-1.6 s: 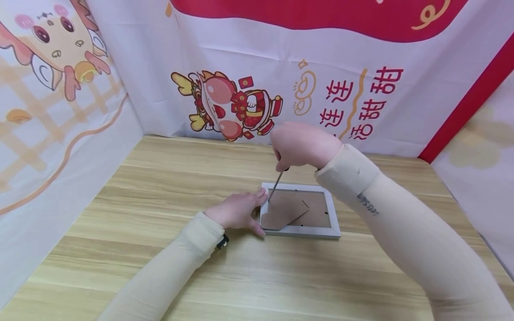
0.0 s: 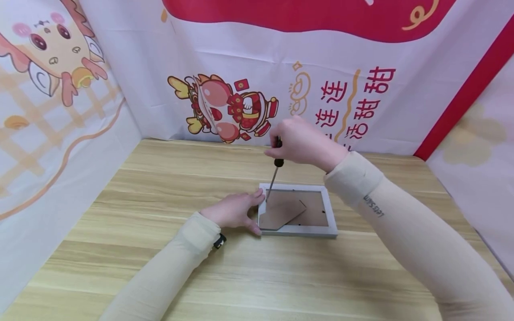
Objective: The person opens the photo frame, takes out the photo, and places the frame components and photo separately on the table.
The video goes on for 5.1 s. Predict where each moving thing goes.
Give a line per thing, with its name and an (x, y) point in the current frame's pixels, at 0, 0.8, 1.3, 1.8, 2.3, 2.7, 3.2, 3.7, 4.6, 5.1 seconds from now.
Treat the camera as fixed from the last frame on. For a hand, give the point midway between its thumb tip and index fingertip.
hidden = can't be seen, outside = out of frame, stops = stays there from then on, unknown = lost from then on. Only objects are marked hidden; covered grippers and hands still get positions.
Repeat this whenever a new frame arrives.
screwdriver with black and yellow handle: (277, 169) (267, 169) (270, 168) (268, 169) (271, 168) (270, 168) (287, 174) (310, 172) (370, 166) (375, 173)
right hand: (267, 154) (253, 155) (258, 154) (255, 155) (259, 154) (258, 155) (285, 172) (311, 177) (366, 174) (371, 179)

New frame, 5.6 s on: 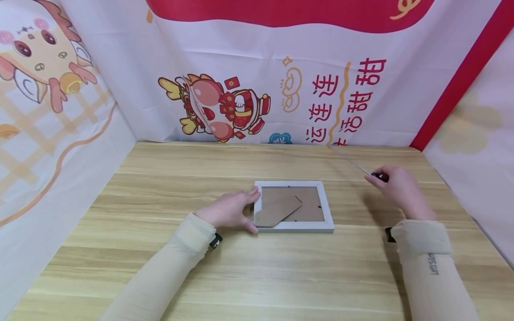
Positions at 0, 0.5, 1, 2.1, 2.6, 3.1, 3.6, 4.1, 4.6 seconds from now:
screwdriver with black and yellow handle: (368, 174) (368, 183) (369, 191) (372, 196) stops
right hand: (363, 178) (364, 189) (366, 198) (338, 183) (318, 188) (318, 191) (316, 206) (314, 222) (312, 237)

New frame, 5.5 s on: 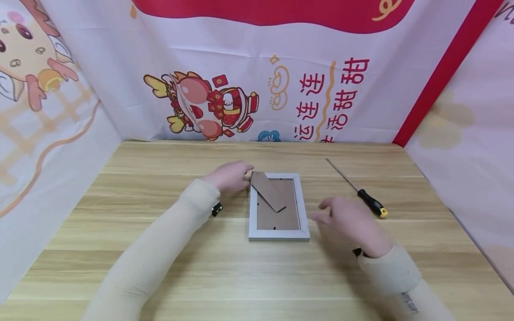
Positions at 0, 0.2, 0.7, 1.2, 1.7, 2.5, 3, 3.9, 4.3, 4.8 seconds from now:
screwdriver with black and yellow handle: (357, 191) (357, 191) (357, 191) (357, 191) (357, 193) (364, 163) (342, 173) (315, 195) stops
left hand: (248, 177) (249, 186) (252, 213) stops
right hand: (311, 214) (329, 194) (358, 186) (360, 198) (363, 201) (368, 168) (345, 175) (319, 197) (314, 199) (315, 198)

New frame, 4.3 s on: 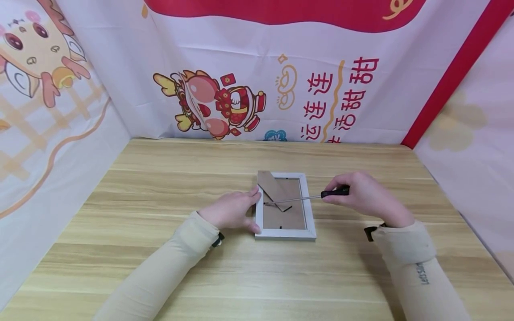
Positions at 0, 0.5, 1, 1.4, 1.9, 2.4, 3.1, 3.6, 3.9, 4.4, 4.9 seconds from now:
screwdriver with black and yellow handle: (318, 196) (318, 195) (320, 198) (320, 198) (317, 194) (295, 178) (305, 180) (297, 176) (282, 174) (268, 175) (263, 177)
right hand: (320, 199) (321, 198) (323, 201) (324, 202) (321, 198) (299, 181) (310, 182) (302, 178) (284, 173) (264, 167) (257, 169)

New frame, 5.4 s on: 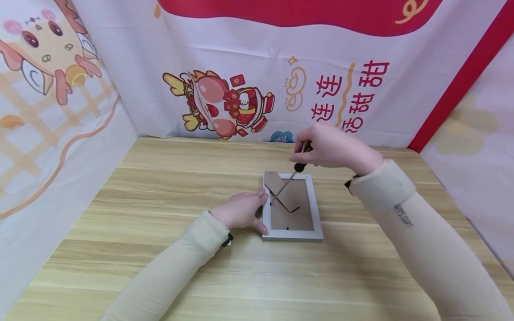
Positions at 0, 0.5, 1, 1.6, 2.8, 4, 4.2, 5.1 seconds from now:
screwdriver with black and yellow handle: (296, 172) (295, 172) (271, 173) (269, 172) (271, 171) (296, 177) (312, 181) (325, 196)
right hand: (291, 162) (290, 159) (255, 158) (250, 156) (253, 155) (295, 176) (313, 186) (326, 199)

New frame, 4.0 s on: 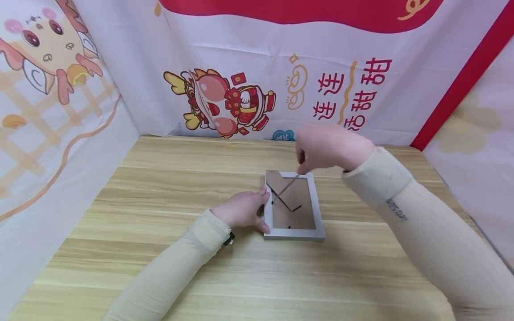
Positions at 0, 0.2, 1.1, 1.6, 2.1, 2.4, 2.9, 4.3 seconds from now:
screwdriver with black and yellow handle: (298, 176) (314, 180) (327, 195) (327, 196) (324, 196) (322, 197) (323, 197) (371, 169)
right hand: (297, 174) (314, 185) (328, 198) (328, 200) (323, 202) (322, 202) (323, 201) (372, 177)

